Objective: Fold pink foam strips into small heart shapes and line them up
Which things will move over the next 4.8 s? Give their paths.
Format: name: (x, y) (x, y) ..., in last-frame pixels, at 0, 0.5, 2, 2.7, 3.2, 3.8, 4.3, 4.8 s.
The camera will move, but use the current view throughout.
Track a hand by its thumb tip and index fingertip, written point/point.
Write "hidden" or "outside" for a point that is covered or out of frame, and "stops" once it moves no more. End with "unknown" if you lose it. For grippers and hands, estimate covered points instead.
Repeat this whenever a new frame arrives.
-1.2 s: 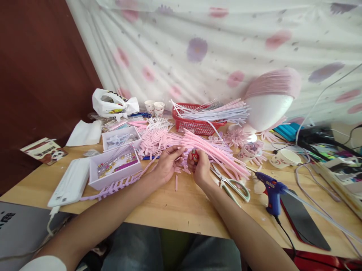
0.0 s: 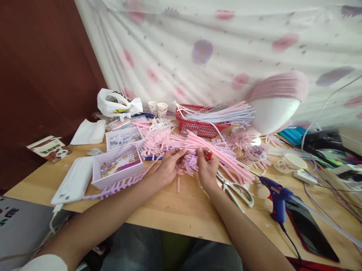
red lighter: (208, 155) (209, 156) (206, 156) (199, 158) (199, 158) (198, 157) (198, 158) (209, 155)
left hand: (188, 149)/(185, 151) (187, 148)/(184, 151) (191, 155)/(193, 155) (188, 151)/(186, 149) stops
right hand: (199, 148)/(197, 155) (200, 148)/(197, 155) (191, 152)/(190, 152) (198, 152)/(196, 162) (200, 151)/(197, 161) (198, 153)/(196, 162) (198, 153)/(195, 162) (197, 149)/(196, 150)

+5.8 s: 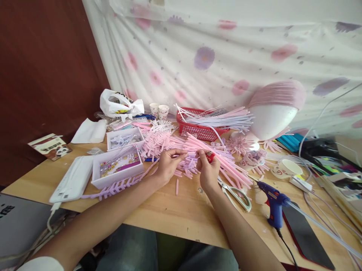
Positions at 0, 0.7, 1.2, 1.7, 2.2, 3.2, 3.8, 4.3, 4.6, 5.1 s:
red lighter: (210, 157) (212, 157) (224, 153) (258, 151) (220, 156) (237, 155) (222, 195) (214, 202) (217, 203) (208, 201)
long pink foam strip: hidden hidden hidden hidden hidden (209, 129) (213, 203) (206, 212) (207, 216) (200, 215)
small pink foam piece: (190, 152) (190, 152) (180, 177) hidden hidden hidden hidden hidden hidden hidden
left hand: (189, 155)/(187, 153) (189, 154)/(187, 153) (177, 178)/(179, 180) (174, 179)/(174, 182) (165, 162)/(169, 163) (171, 185)/(174, 185) (170, 175)/(170, 178) (173, 178)/(171, 181) (182, 165)/(181, 164) (190, 162)/(187, 155)
right hand: (200, 150)/(198, 157) (201, 149)/(202, 158) (214, 146)/(213, 155) (240, 145)/(239, 150) (219, 156)/(218, 159) (227, 150)/(226, 151) (206, 189)/(205, 198) (200, 195)/(198, 198) (200, 195)/(200, 203) (194, 193)/(195, 203)

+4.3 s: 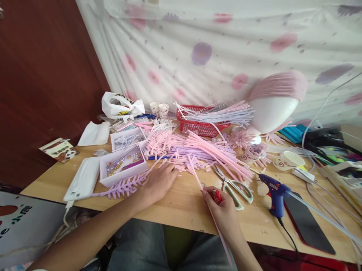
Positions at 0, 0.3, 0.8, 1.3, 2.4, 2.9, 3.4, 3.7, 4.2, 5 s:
red lighter: (217, 196) (220, 196) (210, 194) (210, 195) (210, 181) (210, 174) (211, 166) (211, 162) (197, 162) (209, 198)
long pink foam strip: (209, 205) (210, 208) (202, 207) (202, 208) (196, 211) (198, 211) (202, 212) (216, 166) (228, 180) (208, 136)
short pink foam segments: hidden (180, 157) (186, 157) (187, 159) (188, 161) (188, 161) (189, 162) hidden hidden (186, 160)
left hand: (176, 174)/(175, 178) (185, 161)/(183, 161) (192, 158)/(189, 152) (192, 160)/(190, 153) (192, 162)/(192, 154) (192, 162)/(190, 156) (189, 163)/(190, 156) (186, 161)/(191, 152) (189, 166)/(191, 167) (190, 160)/(188, 162)
right hand: (203, 190)/(202, 193) (203, 189)/(203, 197) (197, 188)/(198, 197) (197, 189)/(197, 196) (196, 178)/(194, 180) unknown

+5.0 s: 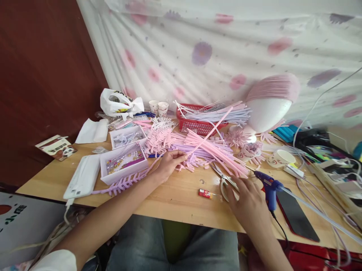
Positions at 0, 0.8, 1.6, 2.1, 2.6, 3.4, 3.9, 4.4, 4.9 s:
white-handled scissors: (226, 182) (226, 199) (188, 206) (193, 184) (205, 195) (232, 193) (240, 199) stops
long pink foam strip: (209, 134) (217, 141) (208, 180) (210, 163) (215, 171) (215, 171) (210, 169) (206, 167) (204, 151)
short pink foam segments: (186, 157) (191, 161) (181, 188) (186, 170) (184, 164) (190, 165) stops
left hand: (189, 157)/(187, 159) (192, 162)/(189, 164) (182, 186)/(183, 188) (187, 172)/(187, 173) (188, 165)/(183, 167) (196, 167)/(191, 164) (197, 168)/(194, 167) stops
right hand: (227, 185)/(226, 178) (220, 205)/(216, 192) (177, 210)/(178, 197) (188, 185)/(187, 185) (193, 191)/(191, 192) (235, 195)/(234, 193) (208, 173)/(209, 183) (207, 167)/(206, 174) (201, 155)/(201, 159)

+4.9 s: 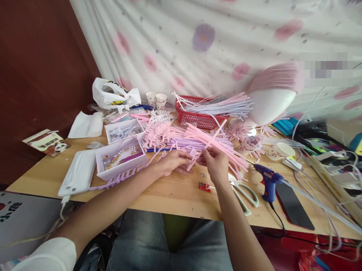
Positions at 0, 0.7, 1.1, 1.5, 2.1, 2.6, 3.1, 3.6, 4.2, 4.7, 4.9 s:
white-handled scissors: (241, 192) (241, 192) (233, 187) (234, 187) (222, 185) (217, 182) (215, 182) (234, 184) (241, 190) stops
long pink foam strip: (207, 145) (206, 144) (205, 144) (203, 141) (215, 145) (220, 151) (211, 151) (206, 150) (206, 150) (207, 138) (200, 141)
short pink foam segments: (191, 160) (191, 161) (191, 161) (191, 160) (194, 168) (194, 172) (193, 174) (193, 166) (191, 159) stops
left hand: (196, 164)/(195, 162) (196, 166)/(194, 163) (197, 163)/(193, 161) (197, 163)/(193, 160) (201, 170)/(197, 167) (201, 175)/(199, 172) (201, 175)/(199, 174) (200, 169)/(196, 166) (195, 158)/(193, 158) (198, 161)/(195, 160) (197, 161)/(195, 160)
right hand: (202, 150)/(202, 153) (205, 150)/(202, 155) (235, 192)/(233, 189) (237, 192)/(236, 183) (207, 188)/(210, 182) (204, 181)/(200, 179) (205, 180)/(205, 188) (220, 184)/(219, 178) (221, 171)/(224, 172) (197, 150)/(200, 157) (190, 151)/(195, 158)

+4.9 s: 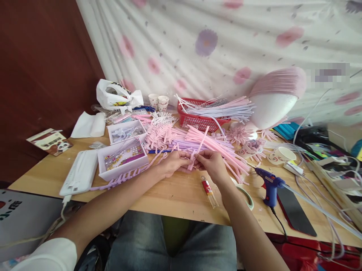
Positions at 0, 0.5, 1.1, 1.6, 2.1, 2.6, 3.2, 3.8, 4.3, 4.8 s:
white-handled scissors: (242, 193) (242, 193) (242, 193) (230, 189) (240, 182) (212, 178) (214, 178) (213, 180) (239, 184) (228, 185)
long pink foam strip: (201, 143) (202, 143) (200, 147) (203, 148) (203, 148) (213, 150) (212, 152) (205, 159) stops
short pink foam segments: (192, 162) (192, 161) (192, 162) (192, 162) (192, 162) (195, 168) (195, 170) (193, 171) (191, 163) (190, 161)
left hand: (198, 163)/(195, 162) (197, 164)/(196, 161) (200, 167)/(196, 164) (199, 168)/(195, 163) (200, 167)/(195, 163) (201, 172)/(198, 169) (201, 174)/(200, 170) (201, 175)/(198, 170) (198, 168)/(195, 165) (198, 162)/(194, 162)
right hand: (191, 153)/(196, 160) (193, 154)/(196, 160) (193, 155)/(194, 162) (232, 197)/(230, 186) (232, 193)/(229, 174) (201, 178)/(198, 172) (203, 179)/(198, 177) (203, 177)/(209, 187) (227, 183)/(224, 180) (221, 172)/(223, 173)

